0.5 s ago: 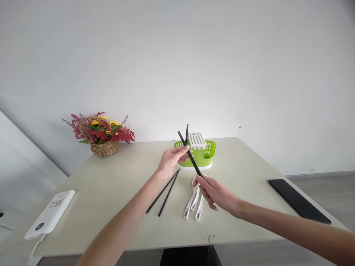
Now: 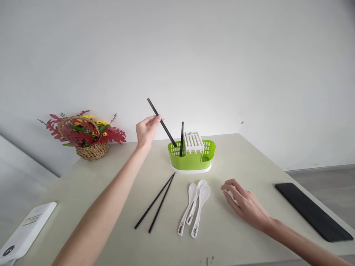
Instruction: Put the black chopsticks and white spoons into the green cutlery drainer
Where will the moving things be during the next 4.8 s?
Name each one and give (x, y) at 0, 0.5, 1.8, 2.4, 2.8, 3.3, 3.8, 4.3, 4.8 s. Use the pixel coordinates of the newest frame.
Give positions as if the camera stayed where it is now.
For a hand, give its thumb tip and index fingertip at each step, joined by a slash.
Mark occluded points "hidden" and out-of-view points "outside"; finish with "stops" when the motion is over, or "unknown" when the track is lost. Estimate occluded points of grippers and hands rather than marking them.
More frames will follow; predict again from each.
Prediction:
pair of black chopsticks: (162, 123) (178, 139) stops
pair of black chopsticks: (159, 202) (159, 202) (164, 198) (149, 184) (143, 187) (147, 188) (152, 190) (155, 192) (143, 196)
left hand: (161, 116)/(161, 118) (181, 135)/(178, 137) (162, 201)/(160, 196) (142, 194)/(146, 197) (146, 198)/(149, 193) (150, 199)/(152, 193) (154, 200)/(156, 194) (157, 201)/(159, 197) (150, 203)/(153, 197)
right hand: (227, 195)/(222, 193) (226, 191)/(224, 192) (228, 193)/(226, 194) (229, 193)/(227, 195) (229, 192)/(227, 194) (229, 192)/(227, 194) (229, 193)/(227, 195) (229, 194)/(228, 196) (223, 205)/(219, 203)

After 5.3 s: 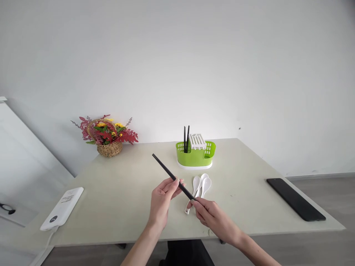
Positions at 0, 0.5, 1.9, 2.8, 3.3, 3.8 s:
pair of black chopsticks: (175, 179) (180, 180) (183, 140) stops
left hand: (178, 180)/(179, 180) (173, 168)/(174, 171) (185, 138)/(182, 140) (182, 178)/(181, 182) (199, 184)/(195, 177) (197, 183)/(197, 181)
right hand: (193, 199)/(188, 212) (202, 204)/(196, 214) (229, 187)/(227, 187) stops

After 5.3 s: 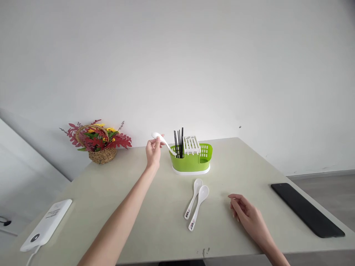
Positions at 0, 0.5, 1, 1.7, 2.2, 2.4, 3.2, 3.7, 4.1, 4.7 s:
white spoon: (164, 143) (169, 147) (169, 149) (172, 149) stops
white spoon: (199, 206) (199, 206) (199, 206) (199, 206) (199, 206) (199, 206) (199, 206) (199, 206) (204, 193) (189, 189)
left hand: (160, 136)/(159, 142) (168, 143)/(166, 148) (169, 147)/(168, 151) (170, 144)/(169, 147) (173, 142)/(171, 146) (173, 144)/(171, 147) (169, 144)/(164, 145) (205, 197)/(203, 192) (204, 201)/(207, 190) (195, 175)/(194, 170)

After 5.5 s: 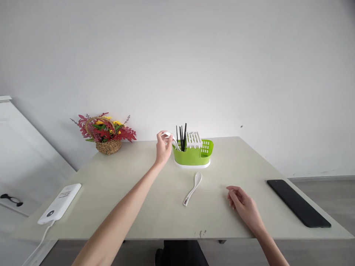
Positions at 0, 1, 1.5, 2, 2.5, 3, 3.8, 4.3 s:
white spoon: (194, 188) (194, 188) (194, 188) (196, 190) (185, 181) (165, 137) (177, 146) (174, 146)
left hand: (173, 135)/(167, 133) (173, 146)/(172, 142) (169, 142)/(170, 139) (204, 184)/(196, 174) (193, 175)/(192, 169) (165, 134)/(157, 129) (181, 147)/(176, 143) (176, 149)/(171, 145)

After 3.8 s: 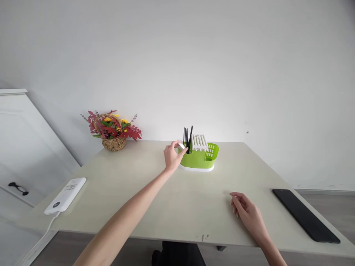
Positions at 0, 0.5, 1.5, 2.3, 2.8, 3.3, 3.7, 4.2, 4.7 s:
green cutlery drainer: (198, 156) (198, 156) (195, 158) (212, 153) (226, 149) stops
white spoon: (183, 147) (179, 147) (211, 143) stops
left hand: (187, 148)/(182, 144) (182, 150)/(177, 145) (165, 178)/(166, 180) (166, 182)/(167, 185) (167, 181)/(167, 185) (167, 181)/(167, 185) (166, 187)/(166, 191) stops
right hand: (233, 197)/(230, 197) (232, 198)/(231, 197) (201, 169)/(212, 159) (218, 165)/(227, 157) (230, 162)/(241, 154) (228, 173)/(232, 168) (223, 178)/(227, 172) stops

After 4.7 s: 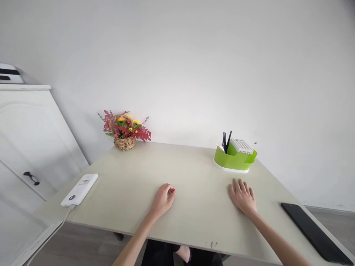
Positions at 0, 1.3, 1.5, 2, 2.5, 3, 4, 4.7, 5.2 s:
green cutlery drainer: (235, 157) (234, 159) (234, 159) (225, 160) (198, 162) (186, 173) stops
pair of black chopsticks: (225, 143) (225, 143) (225, 143) (225, 143) (225, 143) (225, 143) (174, 156) (151, 145) (138, 166)
pair of black chopsticks: (224, 142) (224, 142) (224, 142) (224, 142) (224, 142) (224, 142) (174, 156) (151, 145) (138, 166)
pair of black chopsticks: (229, 142) (229, 142) (229, 142) (229, 142) (229, 142) (229, 142) (174, 155) (151, 144) (139, 166)
left hand: (175, 190)/(175, 195) (175, 191)/(175, 196) (175, 192)/(176, 197) (178, 195)/(180, 198) (179, 194)/(180, 198) (176, 185)/(178, 190) (182, 137)/(182, 142) (136, 129)/(137, 131) unknown
right hand: (231, 187)/(234, 181) (240, 174)/(248, 162) (239, 174)/(246, 163) (231, 177)/(235, 165) (205, 181)/(206, 167) (199, 201)/(204, 185) (209, 202)/(207, 200) (208, 205)/(205, 203) (208, 206)/(205, 205)

